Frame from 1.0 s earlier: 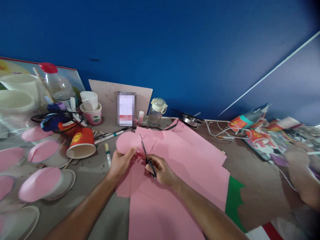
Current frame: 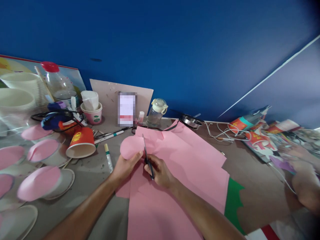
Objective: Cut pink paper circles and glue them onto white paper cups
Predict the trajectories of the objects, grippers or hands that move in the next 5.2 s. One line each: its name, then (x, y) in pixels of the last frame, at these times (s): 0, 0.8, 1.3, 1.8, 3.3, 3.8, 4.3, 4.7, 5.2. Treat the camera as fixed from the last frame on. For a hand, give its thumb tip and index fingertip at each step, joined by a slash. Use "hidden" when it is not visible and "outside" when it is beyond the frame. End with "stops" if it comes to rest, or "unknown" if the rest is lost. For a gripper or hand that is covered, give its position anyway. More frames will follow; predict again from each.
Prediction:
right hand: (143, 166)/(140, 161) (143, 166)/(139, 161) (143, 166)/(139, 161) (143, 167)/(138, 160) (144, 166)/(140, 159) (144, 164)/(143, 165) stops

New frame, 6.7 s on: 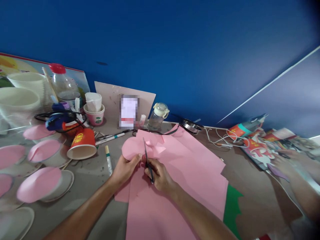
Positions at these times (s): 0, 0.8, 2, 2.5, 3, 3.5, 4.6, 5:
left hand: (143, 154)/(139, 162) (144, 155)/(145, 158) (142, 152)/(138, 163) (141, 152)/(138, 163) (142, 151)/(139, 163) (144, 151)/(141, 162) stops

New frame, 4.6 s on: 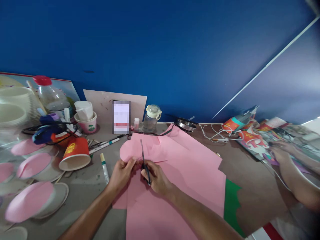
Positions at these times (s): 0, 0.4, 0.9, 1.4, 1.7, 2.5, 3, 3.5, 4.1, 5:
pink paper circle: (130, 151) (130, 151) (128, 151) (128, 151) (127, 150) (127, 151) (121, 148) (136, 158) (137, 167) hidden
black-handled scissors: (144, 163) (144, 162) (144, 163) (143, 164) (150, 157) (148, 159) (150, 159) (149, 167) stops
red paper cup: (75, 155) (75, 155) (75, 155) (75, 155) (75, 155) (75, 155) (75, 155) (75, 155) (75, 155) (88, 147)
left hand: (138, 156)/(136, 169) (138, 157)/(137, 169) (137, 155)/(136, 169) (137, 155)/(136, 169) (135, 154)/(137, 166) (138, 156)/(137, 166) (134, 155)/(132, 161) (147, 166)/(142, 176) (147, 179)/(139, 192) (81, 143)/(92, 140)
right hand: (140, 171)/(138, 168) (139, 171)/(139, 168) (140, 171)/(138, 167) (138, 173)/(137, 168) (149, 168)/(142, 158) (152, 164)/(152, 154) (155, 158)/(150, 155) (151, 162)/(150, 166) (147, 169)/(153, 173) (151, 161)/(156, 165)

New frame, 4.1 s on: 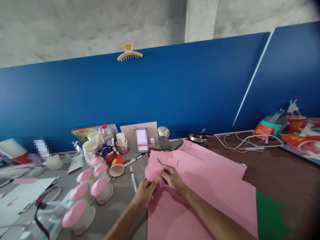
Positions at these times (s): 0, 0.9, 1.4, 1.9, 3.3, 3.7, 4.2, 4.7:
pink paper circle: (153, 173) hidden hidden hidden (144, 171) stops
red paper cup: (117, 166) (124, 161) (130, 150) stops
left hand: (159, 179)/(156, 191) (120, 156)/(126, 155) (128, 144)/(128, 141) (148, 157)/(147, 159) (136, 171)/(138, 168) (133, 170)/(137, 170) (133, 170)/(137, 172) (135, 174)/(140, 168)
right hand: (158, 171)/(164, 176) (162, 167)/(168, 172) (163, 168)/(168, 172) (162, 167)/(168, 172) (153, 158)/(157, 162) (143, 154)/(145, 156) (92, 141)/(96, 143) (89, 151)/(89, 150)

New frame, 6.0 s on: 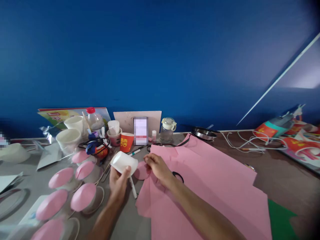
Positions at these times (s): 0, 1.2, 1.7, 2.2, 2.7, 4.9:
white marker with yellow cap: (133, 186) (137, 172) (140, 173) (151, 160) (151, 165) (152, 155)
left hand: (128, 165)/(124, 161) (114, 161)/(124, 154) (115, 162)/(124, 156) (131, 167)/(123, 159) (139, 174)/(134, 161) unknown
right hand: (145, 159)/(143, 162) (142, 180)/(132, 178) (138, 178)/(133, 174) (151, 163)/(146, 159) (151, 163)/(145, 165) (153, 155)/(149, 151)

